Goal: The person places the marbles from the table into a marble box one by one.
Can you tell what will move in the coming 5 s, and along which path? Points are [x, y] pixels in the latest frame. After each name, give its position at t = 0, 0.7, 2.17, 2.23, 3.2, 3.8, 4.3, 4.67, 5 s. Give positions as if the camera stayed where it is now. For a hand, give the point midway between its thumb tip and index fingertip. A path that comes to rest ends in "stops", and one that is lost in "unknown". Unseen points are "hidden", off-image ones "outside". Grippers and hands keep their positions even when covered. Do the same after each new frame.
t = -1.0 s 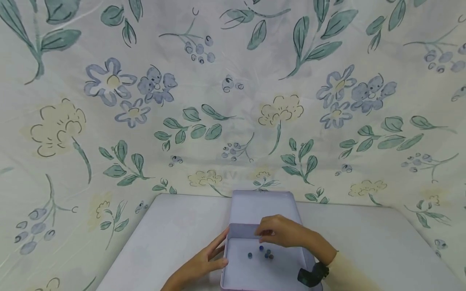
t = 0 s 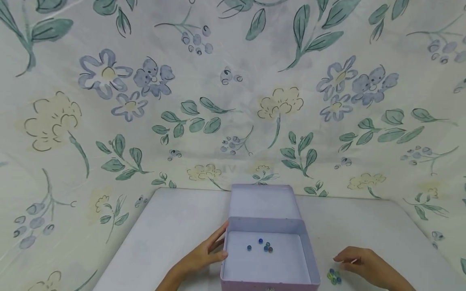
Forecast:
blue glass marble: [332, 271] [331, 269] [325, 236] [322, 233] [266, 222] [258, 237] hidden hidden hidden
right hand: [323, 262] [316, 268] [310, 236] [307, 233] [253, 224] [245, 238] [249, 238] stops

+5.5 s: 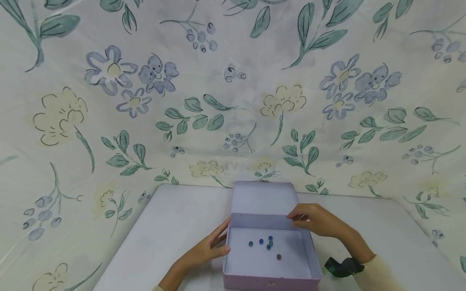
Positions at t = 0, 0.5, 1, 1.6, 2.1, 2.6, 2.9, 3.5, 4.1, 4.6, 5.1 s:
yellow-green glass marble: [325, 271] [325, 271] [325, 271] [323, 261] [321, 254] [309, 230] [292, 223] [264, 226] hidden hidden hidden
right hand: [278, 222] [319, 245] [312, 265] [306, 267] [308, 252] [295, 231] [279, 225] [251, 227] [244, 234] [246, 239] [247, 238]

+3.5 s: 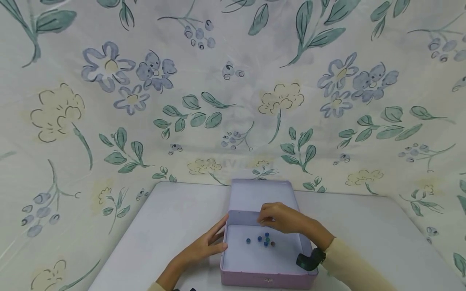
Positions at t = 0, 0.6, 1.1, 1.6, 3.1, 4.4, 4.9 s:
yellow-green glass marble: [261, 223] hidden hidden hidden [263, 238] stops
green glass marble: [331, 266] [331, 266] [331, 266] [331, 266] [331, 266] [324, 238] [282, 219]
right hand: [248, 224] [242, 231] [243, 236] [244, 235] [312, 258] [309, 238] [270, 220]

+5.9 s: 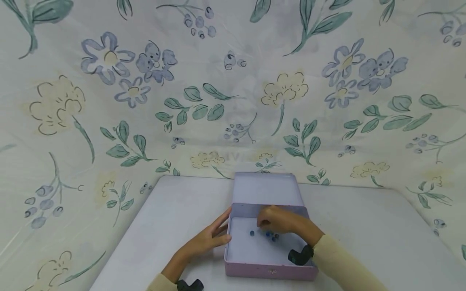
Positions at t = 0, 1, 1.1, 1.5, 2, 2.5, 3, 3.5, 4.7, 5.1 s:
blue glass marble: [339, 263] [339, 263] [339, 263] [339, 263] [339, 263] [339, 263] [338, 263] [334, 246] [272, 217] [272, 221]
right hand: [247, 226] [248, 231] [248, 231] [259, 215] [312, 228] [323, 259] [322, 262] [319, 245] [259, 218] [259, 222]

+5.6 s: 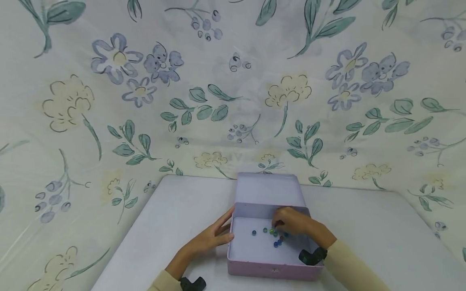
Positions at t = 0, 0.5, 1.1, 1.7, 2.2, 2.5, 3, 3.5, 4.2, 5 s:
green glass marble: [336, 270] [336, 270] [336, 270] [336, 270] [335, 271] [333, 270] [332, 244] [304, 213] [265, 221] [264, 230]
right hand: [262, 227] [262, 226] [296, 215] [321, 262] [318, 272] [317, 269] [318, 244] [291, 216] [253, 222] [251, 231]

